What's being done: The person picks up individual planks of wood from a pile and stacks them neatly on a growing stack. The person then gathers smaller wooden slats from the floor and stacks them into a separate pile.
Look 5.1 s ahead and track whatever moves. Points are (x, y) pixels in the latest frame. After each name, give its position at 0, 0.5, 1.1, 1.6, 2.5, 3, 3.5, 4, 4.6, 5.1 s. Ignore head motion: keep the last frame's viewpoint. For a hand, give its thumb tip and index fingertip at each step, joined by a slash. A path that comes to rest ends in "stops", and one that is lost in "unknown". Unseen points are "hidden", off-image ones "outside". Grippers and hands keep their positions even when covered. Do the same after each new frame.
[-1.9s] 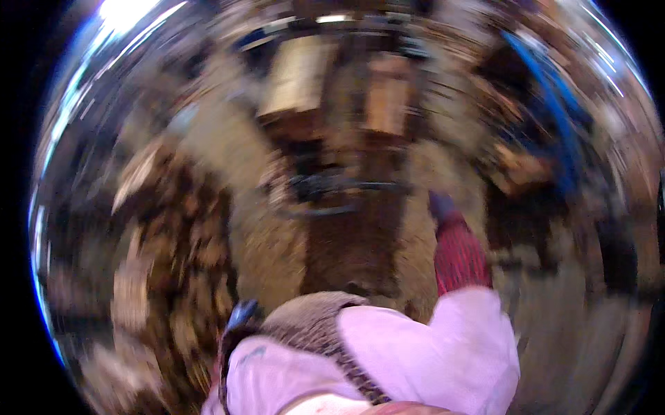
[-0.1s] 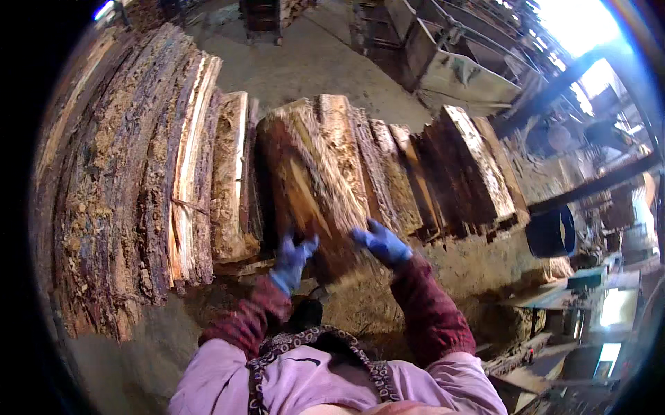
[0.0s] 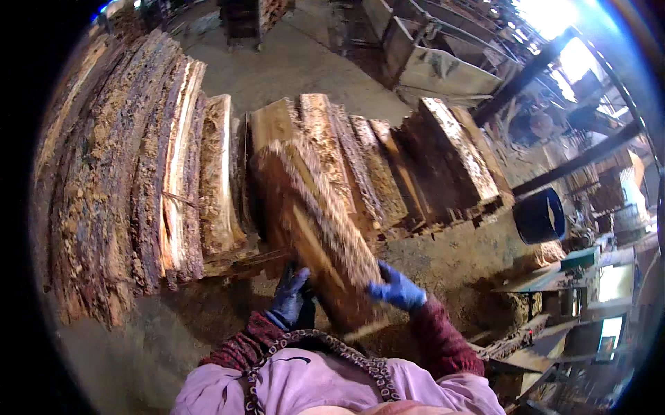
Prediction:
bundle of bark-edged planks: (320, 239) (477, 352) (548, 389) (538, 374) (538, 374) (538, 374) (538, 374) hidden hidden hidden
narrow bark-covered slab: (304, 244) (453, 346) (487, 379) (396, 206) stops
pale wide wooden plank: (272, 124) (272, 124) (272, 124) (272, 124) (310, 241) (445, 321) (491, 404) outside (542, 372) (546, 368)
dark bark slab with pale tip: hidden hidden hidden hidden hidden (418, 289) (499, 342) (490, 382) (462, 319) (442, 335)
left hand: (302, 264)/(304, 255) (438, 368)/(445, 355) (465, 391)/(467, 378) (404, 239)/(406, 243) (291, 263)/(303, 258) (416, 332)/(424, 319) (512, 357)/(504, 359) (513, 395)/(511, 391) (496, 320)/(494, 316) (453, 344)/(460, 333)
right hand: (366, 289)/(361, 263) outside/(483, 403) (537, 385)/(533, 383) (449, 323)/(463, 312) (367, 298)/(344, 306) (465, 340)/(435, 329) (509, 409)/(508, 391) outside (549, 378)/(548, 383) (475, 366)/(487, 347)

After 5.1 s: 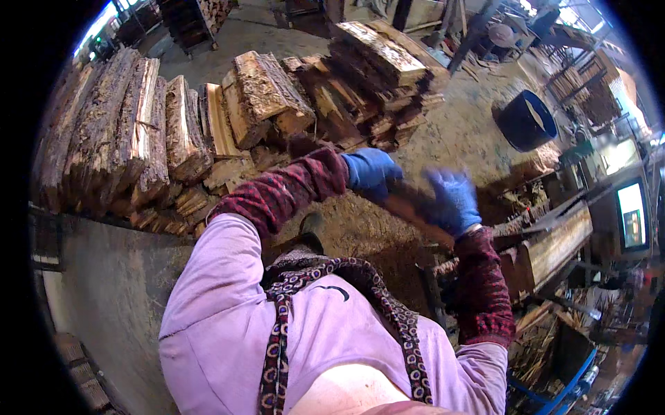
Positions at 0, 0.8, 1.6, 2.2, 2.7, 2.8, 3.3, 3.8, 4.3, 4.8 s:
dark bark slab with pale tip: (387, 195) (330, 103) stops
bundle of brown bark-edged planks: (241, 109) (229, 99) (245, 105) (242, 94) (273, 152) (278, 155) (428, 199) (504, 265) (568, 270) (567, 231)
left hand: (385, 189)/(392, 176) (247, 101)/(244, 108) (238, 124)/(235, 130) (248, 111)/(248, 111) (252, 151)/(265, 152) (258, 158)/(270, 160) (415, 190)/(425, 190) (494, 279)/(506, 257) (504, 293)/(528, 256) (291, 205)/(295, 209)
right hand: (419, 206)/(423, 177) (295, 110)/(300, 93) (262, 125)/(258, 101) (248, 92)/(261, 83) (287, 164)/(301, 136) (292, 190)/(307, 153) (413, 258)/(410, 243) (458, 326)/(492, 322) (585, 280)/(583, 270) (473, 153)/(495, 133)

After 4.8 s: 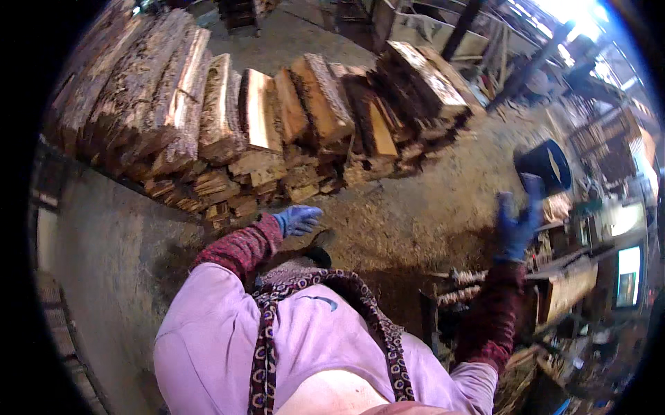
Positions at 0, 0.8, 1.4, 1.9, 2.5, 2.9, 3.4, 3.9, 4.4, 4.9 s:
orange-faced bark-edged planks: (322, 99) (318, 91) (339, 153) (498, 247) (572, 278) stops
tan bark-edged planks: hidden hidden (317, 98) (317, 98) (317, 98) (317, 98) (332, 114) (333, 188) (449, 210) (565, 329)
bark slab with orange streak: hidden hidden hidden hidden hidden hidden hidden (345, 150) (480, 245) (507, 286)
left hand: (318, 209)/(320, 214) (325, 117)/(330, 125) (311, 148)/(327, 153) (478, 244)/(491, 228) (424, 285)/(440, 266) (340, 194)/(342, 197) (313, 126)/(322, 135) (335, 133)/(352, 141) (457, 195)/(467, 207) (504, 290)/(511, 278)
right hand: (503, 198)/(526, 184) (329, 105)/(347, 95) (350, 187)/(360, 175) (437, 306)/(480, 299) (580, 291)/(587, 295) (353, 151)/(361, 145) (338, 111)/(337, 114) (361, 223)/(373, 206) (445, 304)/(452, 288) (546, 358)/(550, 346)

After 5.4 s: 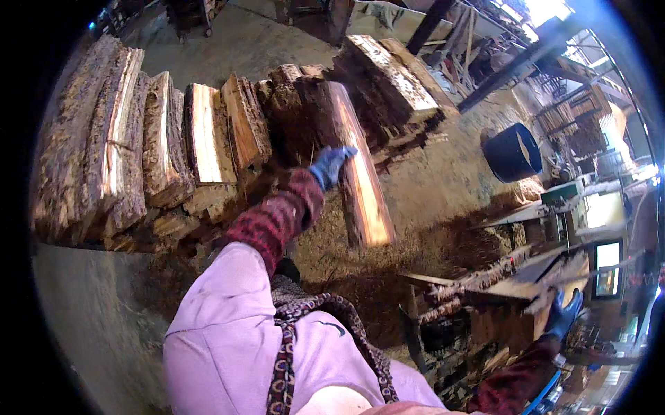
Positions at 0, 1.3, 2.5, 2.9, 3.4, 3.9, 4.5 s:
bark slab with orange streak: (359, 166) (338, 124) stops
reddish bark-edged plank: (246, 122) (256, 122) (375, 186) (473, 265) (511, 324) (579, 287) (569, 305)
pale bark-edged plank: (209, 135) (220, 135) (345, 173) (430, 240) (517, 352) (569, 305) hidden
left hand: (359, 153)/(355, 146) (225, 184)/(227, 187) (326, 164)/(349, 174) (415, 232)/(429, 236) (513, 352)/(518, 345) (406, 279)/(405, 284) (315, 181)/(319, 188)
right hand: (566, 297)/(581, 296) (263, 150)/(270, 142) (357, 247)/(355, 231) (444, 332)/(450, 311) (480, 384)/(504, 369) (583, 321)/(584, 321) (401, 141)/(400, 138)

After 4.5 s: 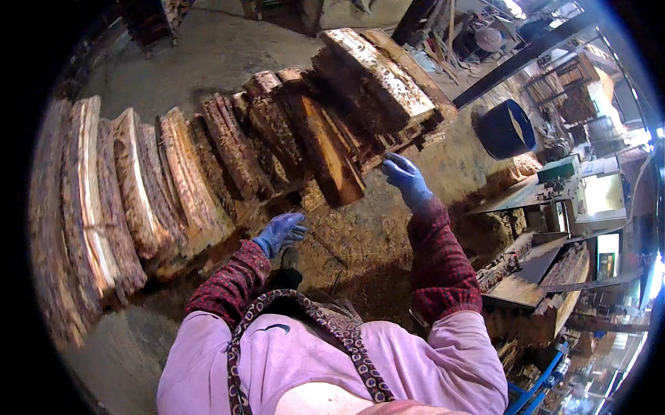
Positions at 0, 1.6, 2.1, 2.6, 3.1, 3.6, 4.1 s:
bundle of rough bark slabs: (377, 78) (350, 132) (517, 249) (576, 323) (570, 298) stops
left hand: (301, 215)/(306, 219) (318, 155)/(328, 149) (474, 282)/(483, 234) (563, 357)/(581, 334) (455, 260)/(456, 249) (433, 160)/(430, 161) (372, 47)/(370, 54)
right hand: (392, 163)/(389, 155) (363, 149)/(347, 145) (451, 323)/(513, 326) (595, 351)/(594, 332) (523, 343)/(524, 341) (472, 153)/(467, 153) (453, 103)/(434, 105)

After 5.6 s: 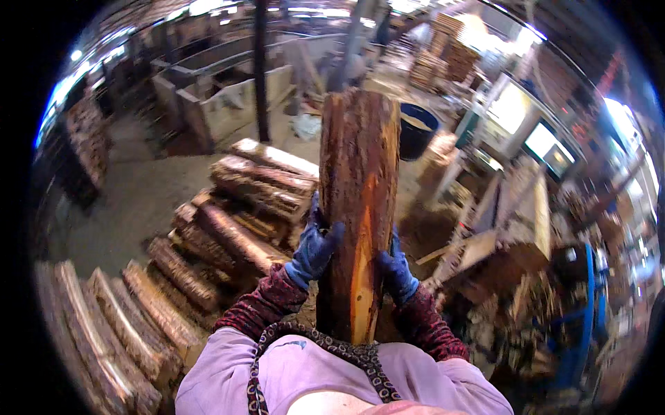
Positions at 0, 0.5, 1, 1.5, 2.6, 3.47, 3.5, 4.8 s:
bundle of rough-edged planks: (338, 202) (558, 214) (532, 198) (536, 207) (529, 195) stops
reddish bark slab with orange patch: (361, 216) (576, 225) (548, 195) (553, 205) (542, 190) (266, 240) (258, 241) hidden
left hand: (344, 225)/(324, 191) (598, 192)/(572, 154) (379, 273)/(372, 259) (343, 302)/(340, 294) (312, 310)/(311, 301) (252, 274)/(261, 279) (247, 274)/(257, 278) (270, 220)/(253, 212)
right hand: (372, 251)/(384, 220) (594, 238)/(581, 215) (546, 168)/(547, 175) (541, 175)/(542, 175) (546, 216)/(558, 219) (316, 286)/(320, 262) (303, 278)/(307, 257) (379, 179)/(377, 185)

